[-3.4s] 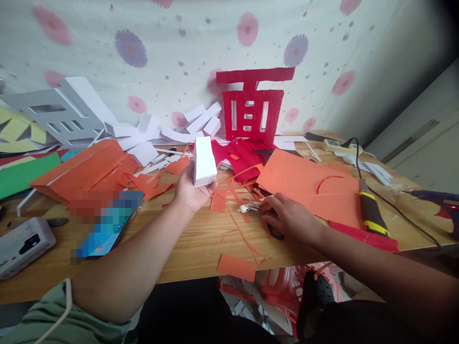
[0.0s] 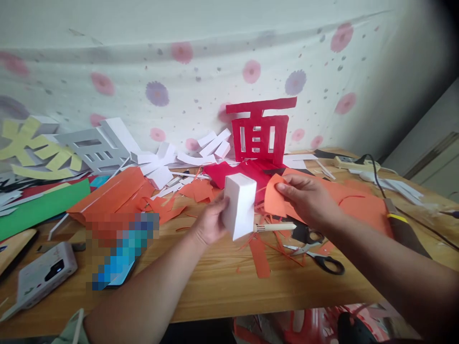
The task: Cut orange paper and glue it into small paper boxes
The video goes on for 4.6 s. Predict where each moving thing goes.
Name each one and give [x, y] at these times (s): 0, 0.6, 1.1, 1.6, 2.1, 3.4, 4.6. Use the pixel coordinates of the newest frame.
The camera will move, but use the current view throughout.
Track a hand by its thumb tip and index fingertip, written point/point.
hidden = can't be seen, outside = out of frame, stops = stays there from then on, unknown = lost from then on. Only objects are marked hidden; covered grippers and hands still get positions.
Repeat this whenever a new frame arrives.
small white paper box: [240, 205] [255, 233] [252, 233] [258, 246] [267, 251] [240, 212] [230, 199]
small orange paper piece: [277, 198] [281, 232] [272, 230] [280, 242] [291, 249] [200, 177] [201, 188]
left hand: [229, 196]/[238, 189] [249, 233]/[259, 206] [248, 230]/[261, 207] [261, 253]/[267, 210] [267, 261]/[277, 223] [238, 202]/[240, 202] [228, 193]/[233, 190]
right hand: [274, 187]/[276, 192] [268, 214]/[279, 214] [262, 209]/[267, 212] [266, 224]/[265, 221] [276, 232]/[276, 223] [204, 169]/[205, 171] [277, 201]/[272, 190]

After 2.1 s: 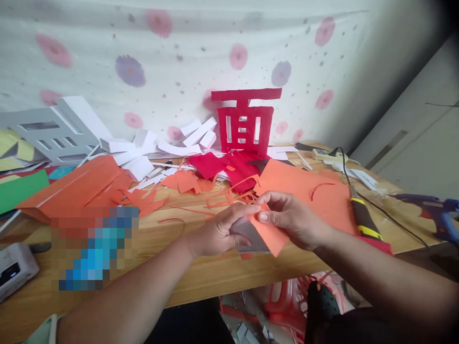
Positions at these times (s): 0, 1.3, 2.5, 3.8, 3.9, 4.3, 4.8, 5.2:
small white paper box: [249, 235] [225, 202] [215, 190] [212, 187] [213, 187] stops
small orange paper piece: [270, 232] [186, 168] [183, 180] stops
left hand: [249, 244]/[259, 209] [223, 192]/[224, 193] [213, 183]/[217, 180] stops
right hand: [257, 217]/[258, 209] [187, 159]/[188, 161] [260, 190]/[256, 181] [321, 195]/[321, 192] [335, 201]/[334, 198] [377, 210]/[376, 212] outside [400, 217]/[392, 215]

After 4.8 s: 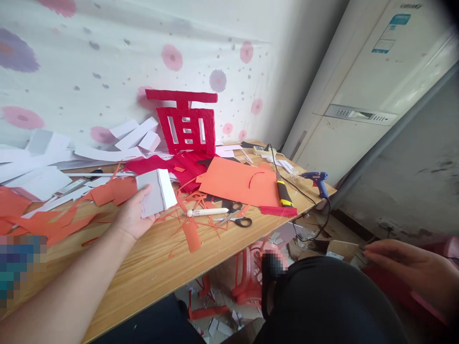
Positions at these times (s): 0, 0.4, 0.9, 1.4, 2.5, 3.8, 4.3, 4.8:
small white paper box: [156, 192] [159, 192] [157, 193] [156, 194] [171, 210] [172, 206] [198, 198] [166, 196]
large orange paper sheet: [239, 183] [239, 183] [243, 181] [241, 150] [217, 183] [214, 174] [242, 157] [288, 131]
left hand: [154, 187]/[157, 181] [155, 187]/[158, 183] [153, 187]/[160, 184] [153, 186]/[158, 182] [158, 190]/[187, 194] [158, 189]/[177, 190] [190, 186]/[199, 186] [159, 181]/[170, 180]
right hand: [368, 259]/[365, 251] [295, 189]/[293, 189] [220, 197]/[217, 186] [253, 142]/[252, 144] [184, 194]/[199, 203] [228, 168]/[227, 169] unknown

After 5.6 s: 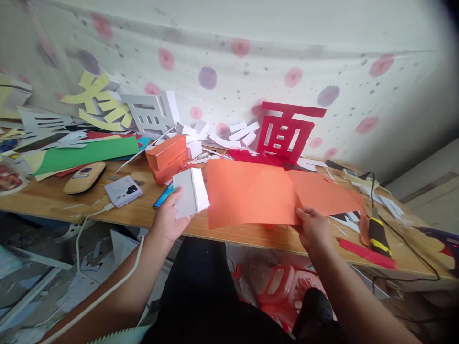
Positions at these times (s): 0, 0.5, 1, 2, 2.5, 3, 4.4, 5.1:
small white paper box: [190, 193] [200, 201] [212, 204] [216, 210] [214, 208] [214, 207] [225, 206] [226, 208]
large orange paper sheet: [252, 193] [249, 217] [244, 202] [244, 202] [244, 202] [244, 202] [245, 195] [255, 194]
left hand: [184, 188]/[189, 179] [199, 200]/[187, 179] [212, 208]/[204, 182] [213, 202]/[209, 189] [207, 227]/[215, 208] [209, 230]/[217, 205] [226, 244]/[227, 205] [216, 232]/[227, 207]
right hand: [295, 206]/[301, 209] [289, 209]/[290, 209] [264, 208]/[267, 196] [218, 228]/[215, 215] [216, 229]/[214, 216] [312, 201]/[306, 200] [269, 177]/[271, 172] [300, 194]/[293, 183]

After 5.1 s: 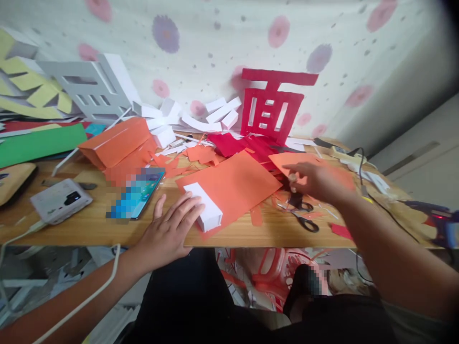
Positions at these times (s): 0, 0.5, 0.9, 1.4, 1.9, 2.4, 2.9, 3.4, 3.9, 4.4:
small white paper box: [204, 207] [204, 208] [203, 216] [206, 221] [205, 214] [204, 210] [205, 206] stops
cream multicolor pen: [293, 179] [237, 172] [225, 176] [220, 182] [222, 189] [237, 202] [249, 210] [229, 236] [227, 242] [241, 232]
left hand: [194, 237]/[204, 207] [190, 236]/[203, 209] [188, 238]/[199, 218] [188, 239]/[201, 222] [188, 236]/[201, 217] [190, 236]/[202, 213] [194, 235]/[204, 208] stops
right hand: [291, 180]/[282, 168] [230, 172]/[241, 168] [218, 178]/[221, 178] [214, 182]/[216, 184] [215, 189]/[217, 192] [228, 201]/[229, 205] [239, 211]/[242, 215] [223, 237]/[223, 235] [223, 244]/[219, 241] [235, 233]/[235, 231]

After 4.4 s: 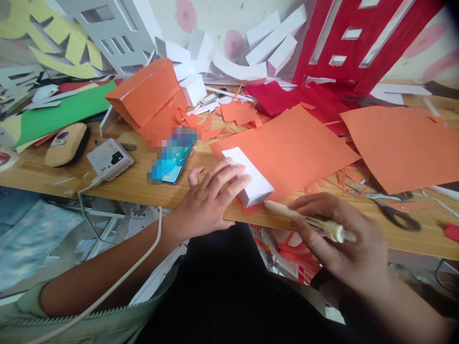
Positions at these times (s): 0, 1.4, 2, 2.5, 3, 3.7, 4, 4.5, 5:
small white paper box: [248, 177] [242, 180] [233, 183] [236, 185] [228, 168] [244, 186] [243, 178] [249, 181] [239, 178]
cream multicolor pen: [308, 221] [262, 207] [232, 210] [235, 212] [221, 187] [206, 160] [204, 146] [205, 144] [207, 139]
left hand: [237, 216]/[247, 179] [223, 172]/[244, 181] [232, 168]/[231, 178] [227, 167]/[236, 178] [271, 214]/[257, 198] [272, 205]/[280, 195] [271, 196]/[282, 189] [290, 196]/[287, 190] [262, 182]/[264, 185]
right hand: [296, 219]/[298, 218] [256, 211]/[252, 211] [226, 207]/[228, 215] [229, 212]/[228, 217] unknown

